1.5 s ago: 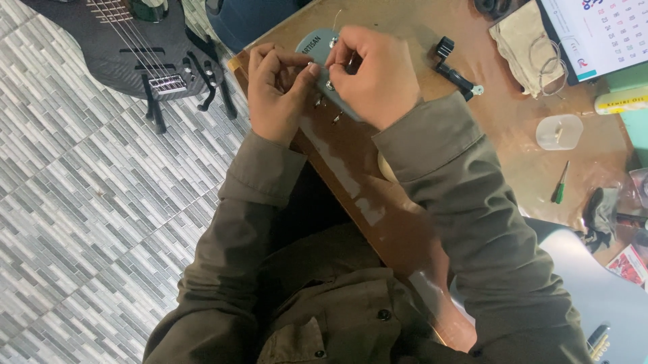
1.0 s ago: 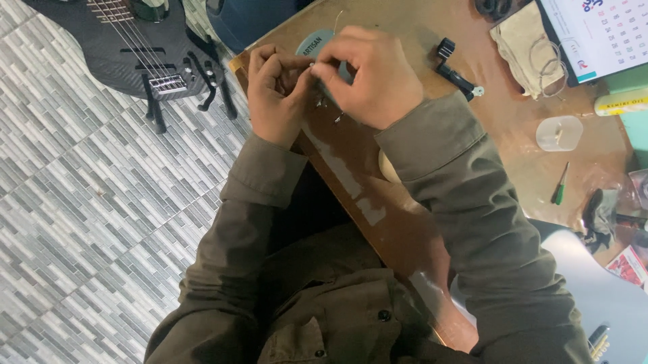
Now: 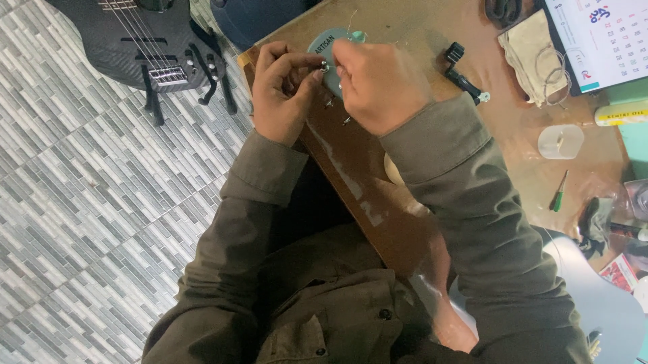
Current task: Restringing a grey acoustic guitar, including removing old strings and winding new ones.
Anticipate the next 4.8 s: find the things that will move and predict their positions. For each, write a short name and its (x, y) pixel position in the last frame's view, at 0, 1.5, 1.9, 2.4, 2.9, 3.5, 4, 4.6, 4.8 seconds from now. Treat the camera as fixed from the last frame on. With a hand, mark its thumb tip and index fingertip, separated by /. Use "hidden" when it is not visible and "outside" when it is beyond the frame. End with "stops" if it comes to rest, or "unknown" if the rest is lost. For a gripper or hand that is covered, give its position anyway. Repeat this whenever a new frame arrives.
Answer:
right hand: (343, 68)/(351, 74) (338, 83)/(333, 81) (337, 77)/(342, 88) (334, 71)/(346, 88) (337, 75)/(344, 85) (335, 73)/(345, 85) (336, 77)/(348, 89) (335, 72)/(339, 78) (340, 74)/(347, 80)

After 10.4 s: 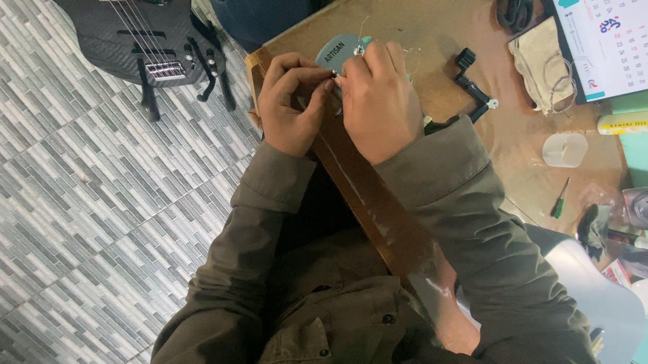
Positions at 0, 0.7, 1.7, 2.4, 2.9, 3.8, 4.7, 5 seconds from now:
left hand: (328, 78)/(327, 76) (328, 80)/(328, 75) (329, 81)/(326, 71) (328, 81)/(329, 73) (328, 81)/(329, 74) (327, 65)/(321, 70) (319, 62)/(319, 64) (308, 66)/(307, 66)
right hand: (341, 76)/(355, 85) (347, 79)/(349, 80) (343, 79)/(348, 83) (345, 76)/(354, 85) (340, 77)/(349, 82) (348, 76)/(354, 83) (365, 65)/(351, 56) (354, 92)/(360, 81)

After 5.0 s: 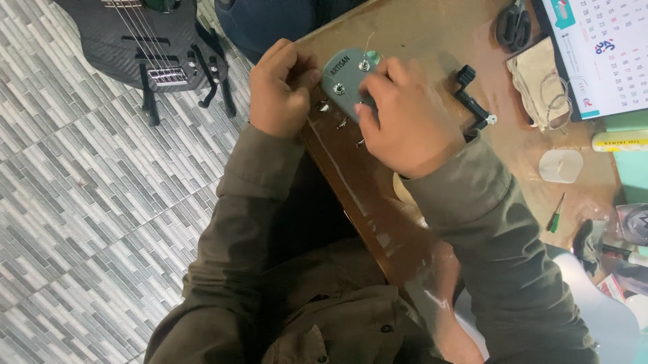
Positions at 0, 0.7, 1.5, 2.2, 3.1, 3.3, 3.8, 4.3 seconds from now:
black string winder: (470, 101) (470, 101) (470, 101) (470, 101) (470, 101) (470, 101) (468, 101) (502, 97)
thin metal guitar string: (344, 90) (351, 93) (368, 96) (358, 93) (369, 100) (368, 99) (370, 99) (385, 105)
left hand: (312, 78)/(312, 78) (336, 78)/(316, 56) (329, 67)/(326, 66) (344, 78)/(330, 57) (341, 76)/(342, 70) (348, 72)/(337, 73) (347, 77)/(345, 76) (320, 105)/(335, 113)
right hand: (358, 105)/(364, 94) (373, 97)/(360, 94) (394, 119)/(396, 118) (376, 101)/(373, 100) (485, 139)/(489, 126) (457, 144)/(463, 122) (458, 110)/(480, 97) (483, 108)/(504, 95)

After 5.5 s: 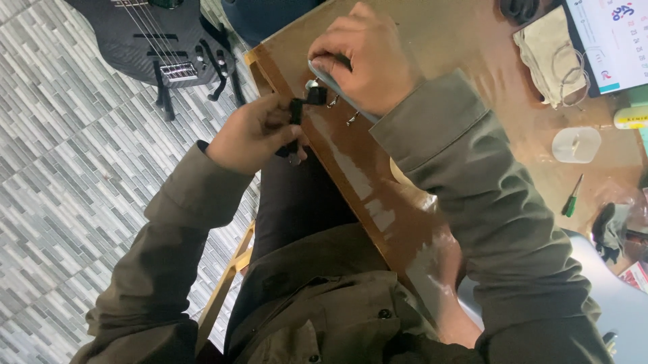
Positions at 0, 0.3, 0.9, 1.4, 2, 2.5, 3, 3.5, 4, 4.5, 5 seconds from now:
black string winder: (296, 114) (286, 112) (303, 136) (286, 119) (277, 115) (298, 111) (288, 80) (313, 104) (287, 86) (288, 87) (312, 110)
thin metal guitar string: (313, 62) (312, 64) hidden hidden (310, 69) (311, 66) (325, 53) (321, 56) (321, 55) (324, 50) (329, 52)
left hand: (297, 131)/(305, 114) (282, 156)/(302, 99) (297, 112)/(316, 125) (276, 141)/(284, 117) (277, 127)/(280, 98) (297, 126)/(293, 97) (273, 112)/(279, 85) (282, 132)/(303, 117) (273, 106)/(277, 92) (280, 104)/(281, 94) (292, 128)/(304, 117)
right hand: (313, 61)/(313, 59) (310, 65)/(314, 63) (315, 87)/(289, 79) (311, 94)/(299, 84) (312, 69)/(311, 79) (315, 65)/(311, 68) (332, 42)/(325, 47) (325, 51)/(321, 56) (323, 51)/(321, 55) (327, 41)/(326, 49) (333, 46)/(328, 48)

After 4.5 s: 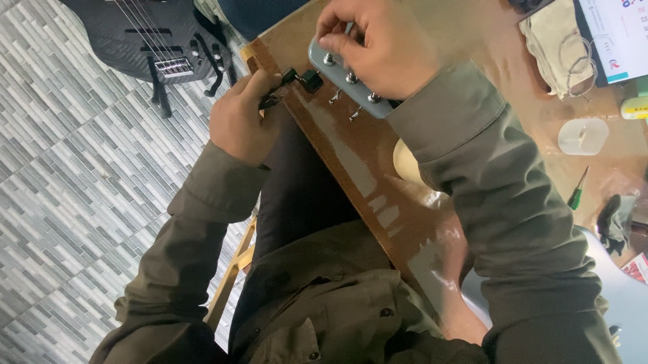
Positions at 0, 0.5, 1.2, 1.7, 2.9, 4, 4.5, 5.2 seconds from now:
black string winder: (283, 83) (309, 107) (297, 100) (308, 107) (293, 96) (304, 97) (312, 101) (299, 84)
thin metal guitar string: (321, 43) (325, 46) (324, 47) (326, 47) (327, 46) (327, 42) (334, 36) (333, 32)
left hand: (276, 100)/(277, 90) (289, 125)/(301, 114) (295, 107)/(300, 99) (302, 119)/(301, 116) (300, 102)/(301, 100) (302, 104)/(305, 98) (302, 121)/(308, 110) (287, 105)/(288, 93)
right hand: (324, 33)/(322, 43) (330, 39)/(325, 41) (327, 42)/(324, 45) (330, 40)/(327, 44) (331, 39)/(325, 45) (332, 36)/(326, 41) (342, 27)/(331, 31) (344, 25)/(329, 29)

